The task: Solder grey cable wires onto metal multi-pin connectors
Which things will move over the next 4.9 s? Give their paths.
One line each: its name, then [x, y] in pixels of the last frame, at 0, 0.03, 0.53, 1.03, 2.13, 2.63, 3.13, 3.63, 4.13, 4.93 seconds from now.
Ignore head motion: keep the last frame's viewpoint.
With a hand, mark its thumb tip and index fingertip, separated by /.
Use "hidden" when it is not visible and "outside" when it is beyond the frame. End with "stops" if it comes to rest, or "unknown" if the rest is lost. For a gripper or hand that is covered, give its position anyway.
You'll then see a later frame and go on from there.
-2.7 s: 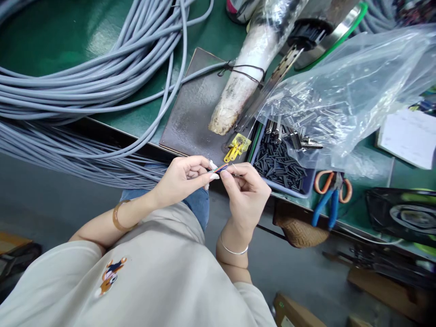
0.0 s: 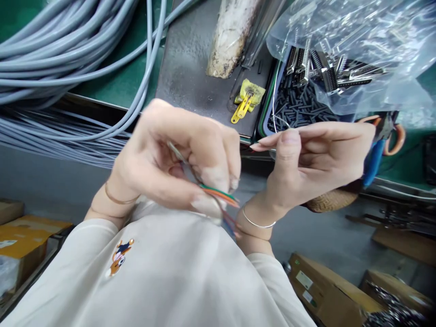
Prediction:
grey cable with coloured wire ends: [185, 165] [190, 162] [151, 112] [182, 118] [201, 125] [195, 122] [193, 131] [176, 113] [138, 143] [193, 139]
metal multi-pin connector: hidden hidden hidden hidden [233, 136] [230, 130] [223, 132] [274, 129] [269, 128] [233, 127]
thin silver solder wire: [275, 116] [275, 116] [284, 112] hidden hidden hidden hidden [299, 92] [298, 91] [296, 95]
right hand: [290, 128]/[294, 137] [291, 129]/[294, 137] [269, 139]/[275, 148] unknown

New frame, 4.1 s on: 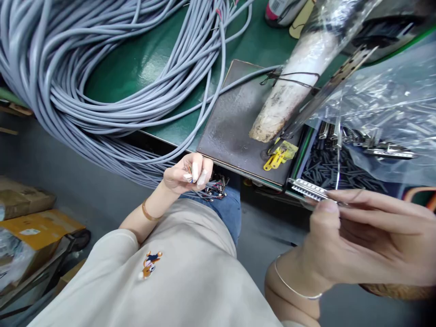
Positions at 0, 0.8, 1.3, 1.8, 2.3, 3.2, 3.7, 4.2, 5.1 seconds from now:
grey cable with coloured wire ends: [188, 177] [232, 181] [229, 178] [214, 164] [219, 178] [227, 189] [192, 180] [220, 171] [245, 161]
metal multi-pin connector: [309, 190] [271, 179] [293, 183] [245, 180] [238, 181] [284, 179] [292, 182] [272, 178] [273, 160]
thin silver solder wire: [338, 168] [336, 168] [334, 167] [294, 175] [290, 176] [314, 162] [315, 163] hidden hidden
left hand: [196, 177]/[187, 175] [254, 188]/[245, 185] [245, 182]/[247, 183] [225, 166]/[213, 167] [233, 182]/[219, 181] [249, 195]/[244, 190] [196, 178]/[193, 176] [241, 180]/[225, 174] [267, 163]/[252, 162]
right hand: [316, 192]/[327, 198] [270, 194]/[269, 191] [294, 190]/[300, 198] [249, 202]/[244, 200] [247, 206]/[238, 204] [285, 191]/[291, 193] [293, 191]/[309, 192] [273, 190]/[277, 192] [276, 174]/[281, 176]

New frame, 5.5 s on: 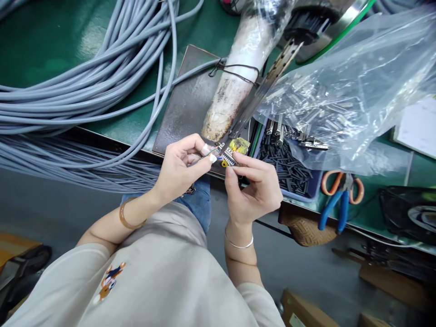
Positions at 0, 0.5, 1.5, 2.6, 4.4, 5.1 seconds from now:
grey cable with coloured wire ends: [199, 159] [198, 162] [196, 166] [195, 161] [194, 178] [189, 176]
metal multi-pin connector: [226, 156] [223, 158] [223, 159] [223, 156] [222, 175] [207, 172]
thin silver solder wire: hidden hidden hidden hidden [277, 183] [239, 177]
left hand: [218, 160]/[206, 160] [217, 165]/[205, 163] [216, 167]/[207, 164] [218, 161]/[204, 158] [204, 187]/[205, 179] [197, 181]/[194, 176]
right hand: [226, 168]/[231, 171] [228, 170]/[231, 174] [225, 169]/[229, 175] [218, 169]/[221, 171] [278, 228]/[258, 220] [201, 192]/[199, 197]

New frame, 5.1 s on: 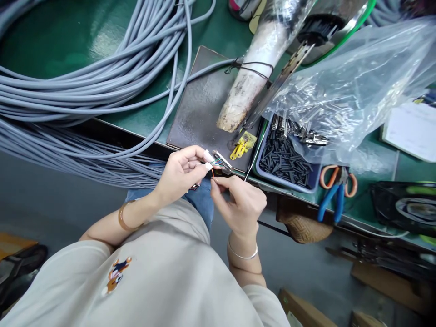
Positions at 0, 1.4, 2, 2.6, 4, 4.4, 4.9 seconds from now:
grey cable with coloured wire ends: [203, 166] [210, 154] [209, 154] [208, 151] [207, 158] [205, 168] [207, 157]
metal multi-pin connector: [222, 161] [232, 147] [232, 145] [233, 145] [230, 148] [234, 161] [231, 149]
left hand: [213, 170]/[209, 165] [228, 155]/[218, 154] [227, 152]/[218, 153] [225, 150]/[218, 150] [229, 158]/[220, 155] [224, 170]/[218, 168] [223, 159]/[214, 155]
right hand: [214, 181]/[212, 186] [235, 163]/[238, 168] [235, 162]/[239, 166] [234, 158]/[238, 163] [242, 162]/[245, 162] [246, 165]/[244, 169] [233, 169]/[237, 168]

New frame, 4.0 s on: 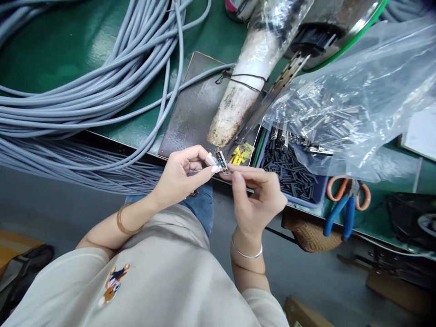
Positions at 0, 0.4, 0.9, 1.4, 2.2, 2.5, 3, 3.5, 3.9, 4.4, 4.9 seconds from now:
grey cable with coloured wire ends: [198, 172] [196, 183] [197, 172] [199, 164] [198, 165] [198, 166] [201, 169] [203, 163] [202, 161] [202, 163] [200, 170]
metal multi-pin connector: [222, 162] [226, 176] [223, 163] [229, 158] [228, 157] [225, 158] [224, 163] [226, 158] [226, 158] [229, 158] [229, 167]
left hand: [221, 173]/[212, 169] [215, 186]/[209, 183] [215, 173]/[205, 169] [218, 161]/[210, 162] [220, 164]/[210, 164] [214, 167]/[206, 165] [223, 174]/[208, 171] [219, 165]/[212, 166] [220, 165]/[208, 166] [223, 163]/[213, 164] [221, 175]/[210, 172]
right hand: [235, 176]/[238, 176] [239, 180]/[237, 184] [227, 182]/[229, 184] [229, 172]/[234, 175] [228, 169]/[230, 173] [242, 177]/[242, 173] [225, 178]/[227, 182] [227, 172]/[230, 178] [227, 173]/[229, 177] [225, 172]/[229, 175] [229, 182]/[236, 186]

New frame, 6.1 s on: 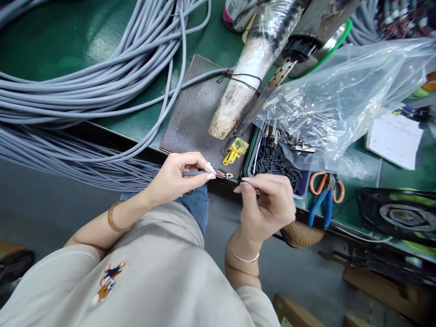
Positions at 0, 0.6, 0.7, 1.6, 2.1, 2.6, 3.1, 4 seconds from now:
grey cable with coloured wire ends: [194, 173] [192, 169] [193, 169] [197, 163] [201, 159] [200, 158] [199, 163] [202, 156]
metal multi-pin connector: [231, 177] [226, 164] [226, 164] [220, 152] [224, 149] [224, 151] [224, 152] [229, 148]
thin silver solder wire: [256, 156] [278, 165] [276, 164] hidden hidden hidden [273, 156] [251, 139]
left hand: [217, 177]/[212, 178] [210, 169]/[208, 174] [209, 168]/[208, 173] [211, 162]/[209, 164] [215, 157]/[212, 159] [215, 157]/[212, 159] [215, 162]/[210, 163] [220, 154]/[214, 156]
right hand: [240, 180]/[240, 182] [296, 193]/[300, 184] [292, 191]/[317, 186] [223, 167]/[224, 172] [225, 160]/[228, 166] [223, 164]/[226, 170] [276, 186]/[298, 182] [225, 163]/[230, 167]

